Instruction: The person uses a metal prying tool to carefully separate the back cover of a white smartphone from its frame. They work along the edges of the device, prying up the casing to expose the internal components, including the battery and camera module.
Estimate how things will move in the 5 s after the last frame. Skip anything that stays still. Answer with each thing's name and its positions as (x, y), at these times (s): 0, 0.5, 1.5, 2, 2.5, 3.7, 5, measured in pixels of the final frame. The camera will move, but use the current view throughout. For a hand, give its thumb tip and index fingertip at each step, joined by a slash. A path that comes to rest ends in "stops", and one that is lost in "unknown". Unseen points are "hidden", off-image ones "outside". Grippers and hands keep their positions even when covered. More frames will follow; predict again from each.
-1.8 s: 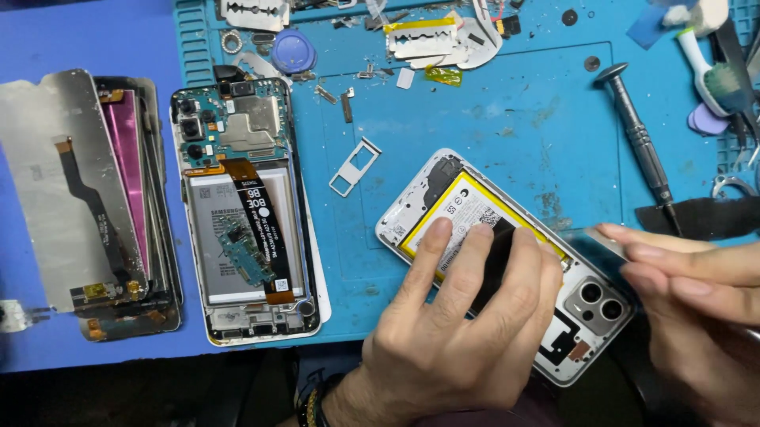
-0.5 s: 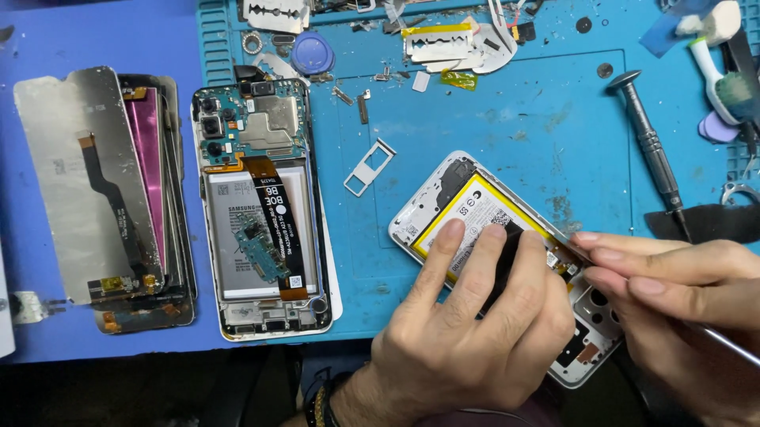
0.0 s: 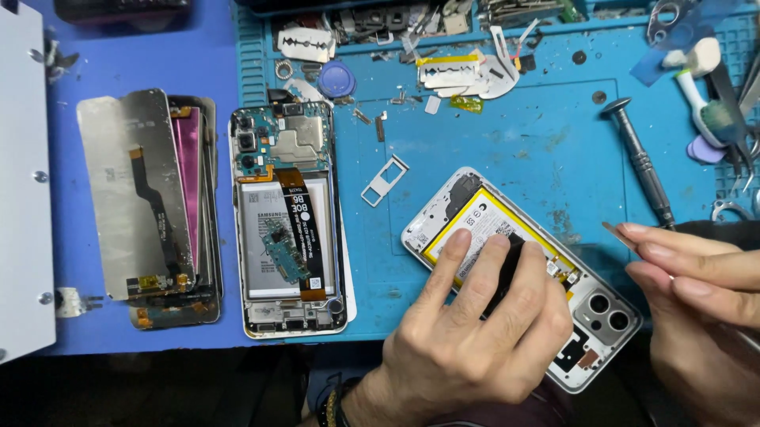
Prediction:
white smartphone with exposed battery: (521, 280) (521, 258) (526, 254) (531, 259) (534, 262) (533, 259) (541, 278)
metal prying tool: (695, 297) (645, 250) (681, 254) (623, 257) (626, 260) (610, 256) (651, 307)
left hand: (543, 277)/(546, 271) (544, 270)/(553, 270) (545, 261)/(566, 260) (552, 248)/(584, 255) (562, 254)/(589, 258) (558, 265)/(582, 271) (564, 280)/(588, 280)
right hand: (639, 258)/(676, 273) (600, 245)/(597, 231) (626, 250)/(643, 222) (600, 240)/(570, 233) (595, 255)/(578, 255) (596, 258)/(577, 247) (612, 298)/(601, 290)

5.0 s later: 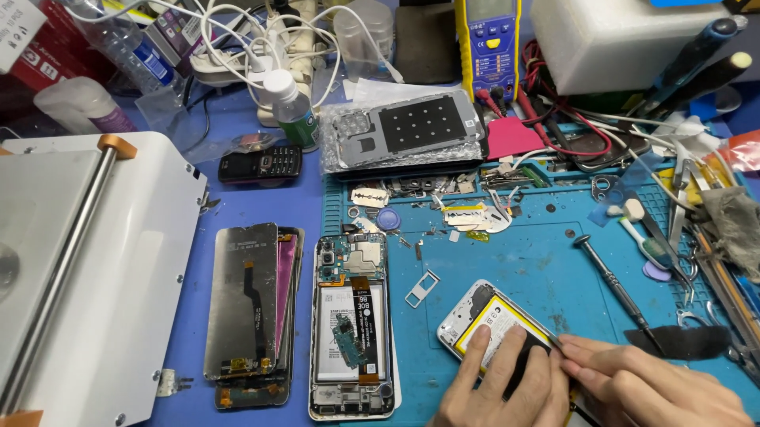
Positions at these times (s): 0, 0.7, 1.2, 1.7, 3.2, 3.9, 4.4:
white smartphone with exposed battery: (526, 364) (555, 377) (544, 404) (538, 405) (536, 405) stops
metal prying tool: (617, 394) (665, 379) outside outside outside (622, 415) (611, 403)
left hand: (543, 367)/(556, 362) (576, 422)/(591, 412) (565, 419)/(572, 409) (568, 411)/(575, 394) (568, 410)/(566, 393) (560, 408)/(559, 394) (561, 411)/(560, 395)
right hand: (588, 388)/(580, 384) (610, 369)/(637, 352) outside/(649, 426) outside outside/(640, 426) (568, 399)/(595, 400) (565, 393)/(586, 399)

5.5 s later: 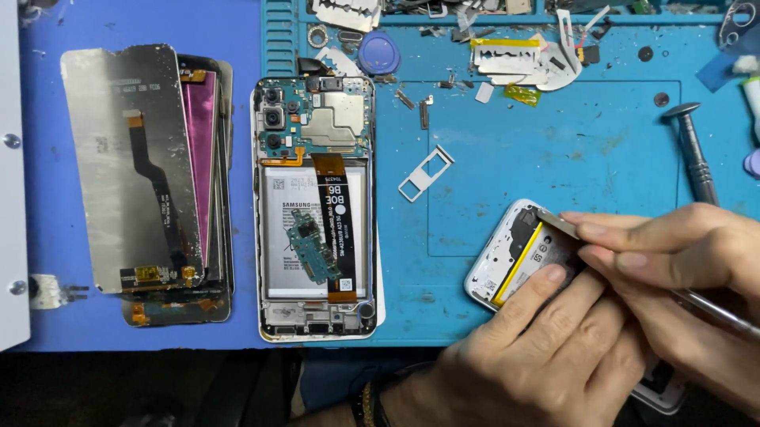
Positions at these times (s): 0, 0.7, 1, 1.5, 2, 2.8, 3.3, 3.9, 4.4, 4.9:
metal prying tool: (663, 282) (666, 284) (669, 291) (673, 295) (665, 283) (660, 293) (660, 288) (646, 267) (651, 257) (654, 254)
left hand: (629, 318)/(629, 310) (629, 316)/(631, 308) (626, 313)/(629, 303) (627, 315)/(630, 303) (625, 321)/(626, 308) (628, 316)/(634, 300) (626, 317)/(632, 301) (625, 320)/(617, 323) (626, 316)/(623, 315) (629, 319)/(622, 317)
right hand: (605, 270)/(636, 282) (609, 269)/(605, 272) (611, 268)/(625, 281) (610, 270)/(630, 294) (595, 260)/(635, 290) (587, 267)/(624, 274) (580, 268)/(623, 276) (577, 266)/(598, 270) (583, 265)/(600, 259) (576, 242)/(627, 262)

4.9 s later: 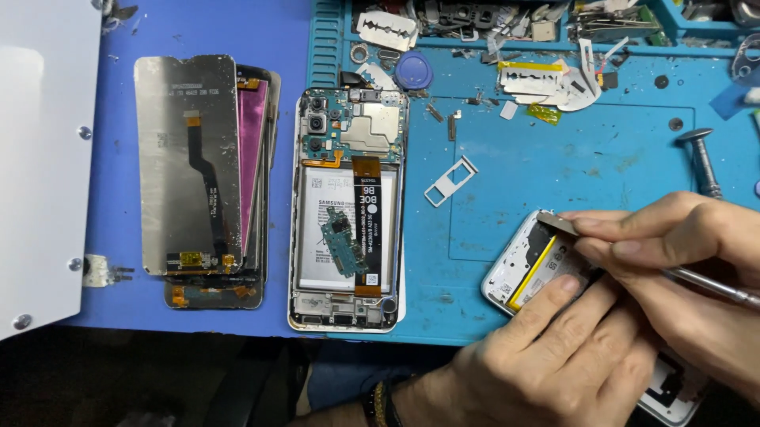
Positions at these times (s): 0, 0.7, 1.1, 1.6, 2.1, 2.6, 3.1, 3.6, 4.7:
white smartphone with exposed battery: (602, 320) (556, 392) (545, 360) (534, 323) (564, 408) (541, 392) (541, 385) (537, 386) (546, 392)
metal prying tool: (667, 269) (737, 315) (695, 319) (705, 338) (737, 377) (705, 360) (702, 350) (682, 381) (664, 387)
left hand: (643, 328)/(636, 326) (573, 405)/(620, 421) unknown
right hand: (592, 256)/(641, 276) (670, 298)/(695, 289) (616, 294)/(653, 302) (618, 319)/(643, 320) (632, 320)/(677, 348) (626, 305)/(627, 328) (623, 304)/(642, 324) (626, 347)/(594, 312) (618, 336)/(606, 328)

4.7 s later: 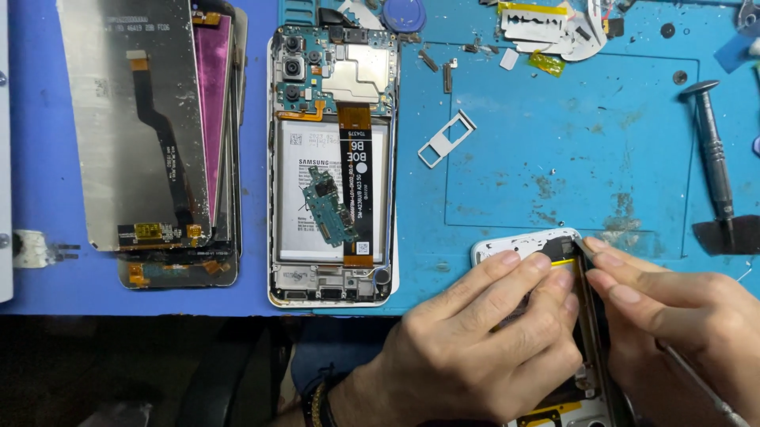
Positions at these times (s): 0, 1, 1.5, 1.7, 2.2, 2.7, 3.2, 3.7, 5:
white smartphone with exposed battery: (546, 353) (553, 358) (531, 315) (524, 301) (509, 272) (533, 307) (565, 410) (562, 406) (553, 394)
metal prying tool: (657, 343) (677, 338) (540, 232) (539, 234) (608, 293) (627, 317) (735, 292) (759, 287) (696, 353)
left hand: (563, 300)/(563, 307) (572, 310)/(573, 321) unknown
right hand: (610, 295)/(599, 288) (607, 322)/(607, 283) (539, 240)/(528, 221) (540, 245)/(525, 224) (596, 295)/(598, 303) (607, 317)/(612, 322) (708, 294)/(706, 259) (738, 269)/(699, 262) (633, 323)/(659, 328)

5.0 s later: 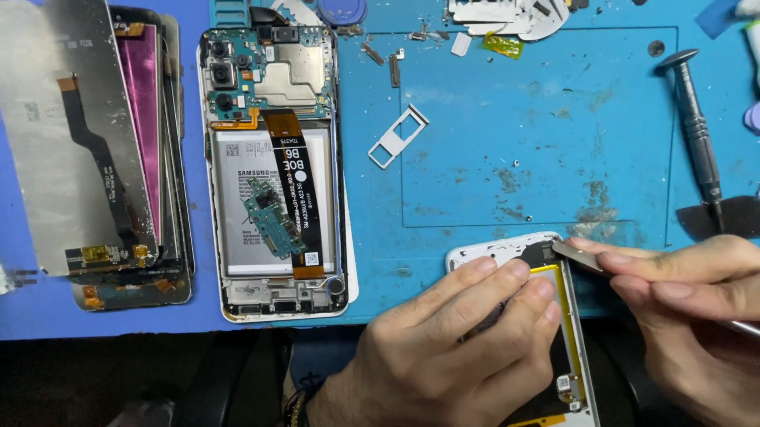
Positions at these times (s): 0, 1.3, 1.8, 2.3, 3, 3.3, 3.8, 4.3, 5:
metal prying tool: (690, 310) (691, 314) (687, 323) (670, 328) (656, 351) (654, 343) (634, 362) (708, 319) (695, 304)
right hand: (623, 282)/(649, 286) (585, 298)/(582, 285) (619, 292)/(610, 288) (609, 301)/(603, 283) (605, 311)/(590, 298) (590, 293)/(600, 309) (566, 304)/(602, 315) (620, 282)/(596, 263) (616, 267)/(607, 266)

